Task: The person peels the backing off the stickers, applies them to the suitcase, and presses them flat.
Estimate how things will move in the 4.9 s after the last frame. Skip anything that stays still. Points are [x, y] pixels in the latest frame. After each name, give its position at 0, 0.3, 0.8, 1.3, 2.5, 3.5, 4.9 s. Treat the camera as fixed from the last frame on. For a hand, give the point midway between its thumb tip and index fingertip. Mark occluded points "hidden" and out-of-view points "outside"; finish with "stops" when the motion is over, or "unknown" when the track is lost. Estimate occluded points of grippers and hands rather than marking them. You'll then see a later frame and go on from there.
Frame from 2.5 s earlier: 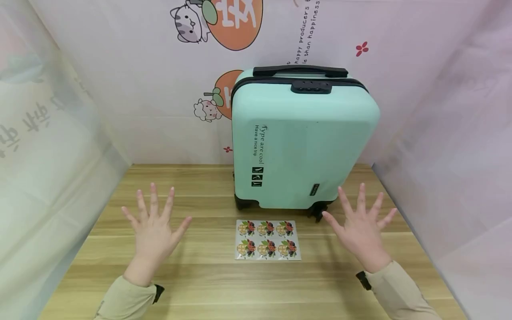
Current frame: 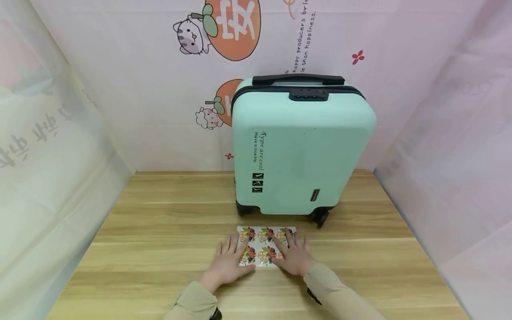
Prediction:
white sheet of floral stickers: [267, 246] [267, 246] [265, 248] [262, 248] [268, 246] [273, 250] [276, 255]
gold and red floral sticker: [247, 235] [247, 235] [246, 236] [244, 238] [249, 234] [261, 236] [261, 242]
left hand: [256, 251] [255, 253] [252, 248] [250, 249] [245, 230] [257, 230] [258, 234]
right hand: [278, 247] [277, 248] [275, 251] [276, 245] [284, 238] [265, 234] [262, 239]

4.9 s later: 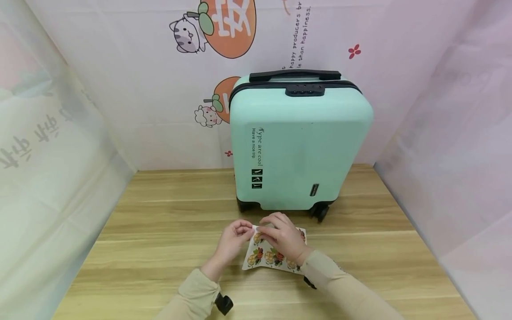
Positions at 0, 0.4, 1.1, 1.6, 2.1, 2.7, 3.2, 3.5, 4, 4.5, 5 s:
gold and red floral sticker: [261, 236] [261, 239] [258, 238] [259, 238] [258, 238] [259, 238] [260, 241] [261, 241] [269, 221] [271, 213] [267, 209]
left hand: [259, 229] [260, 231] [258, 231] [260, 232] [259, 230] [255, 227] [250, 231] [247, 233] [242, 234] [244, 226] [262, 206]
right hand: [263, 234] [264, 237] [260, 235] [262, 236] [261, 235] [262, 235] [265, 240] [268, 242] [281, 221] [282, 213] [279, 207]

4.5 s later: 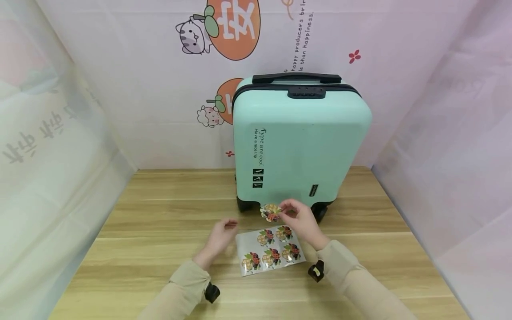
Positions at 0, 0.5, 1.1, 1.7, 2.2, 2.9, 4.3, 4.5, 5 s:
gold and red floral sticker: [271, 212] [268, 208] [270, 172] [276, 149] [277, 142] [279, 139] stops
left hand: [244, 225] [263, 205] [269, 170] [274, 146] [277, 139] [278, 136] [273, 134] [269, 138] [256, 127]
right hand: [282, 212] [279, 206] [281, 170] [287, 147] [289, 139] [289, 137] [294, 124] [296, 126] [290, 135]

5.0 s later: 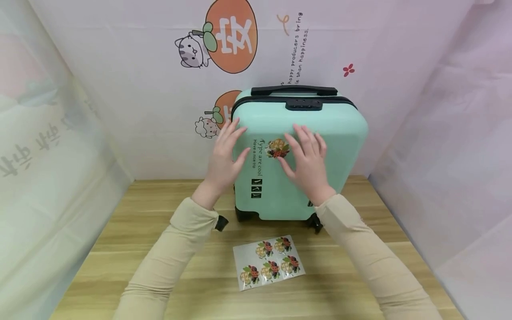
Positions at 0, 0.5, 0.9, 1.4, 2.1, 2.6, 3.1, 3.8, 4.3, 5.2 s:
right hand: [287, 145] [270, 166] [272, 157] [265, 167] [272, 169] [275, 159] [268, 174] [277, 170] [273, 170] [274, 161]

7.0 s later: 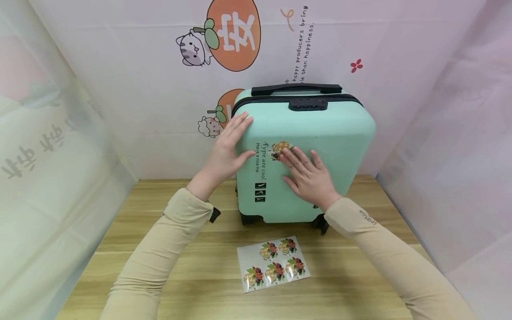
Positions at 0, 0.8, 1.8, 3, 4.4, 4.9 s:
left hand: [258, 135] [258, 136] [257, 135] [245, 233] [259, 268] [260, 261]
right hand: [284, 168] [276, 159] [290, 176] [281, 238] [277, 262] [277, 260]

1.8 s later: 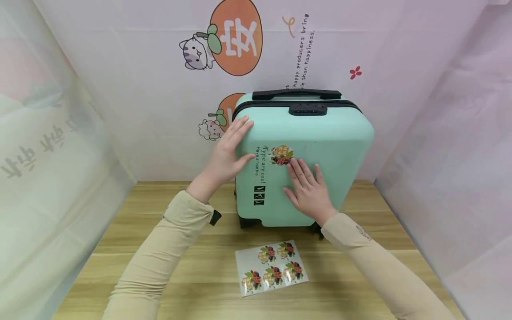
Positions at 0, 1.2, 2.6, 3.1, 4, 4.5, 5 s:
white sheet of floral stickers: [270, 267] [270, 267] [271, 266] [270, 266] [271, 269] [264, 261] [265, 257]
left hand: [258, 139] [244, 236] [258, 270] [259, 263] [258, 252] [242, 241] [236, 235]
right hand: [290, 179] [279, 241] [275, 265] [275, 263] [272, 249] [274, 245] [276, 242]

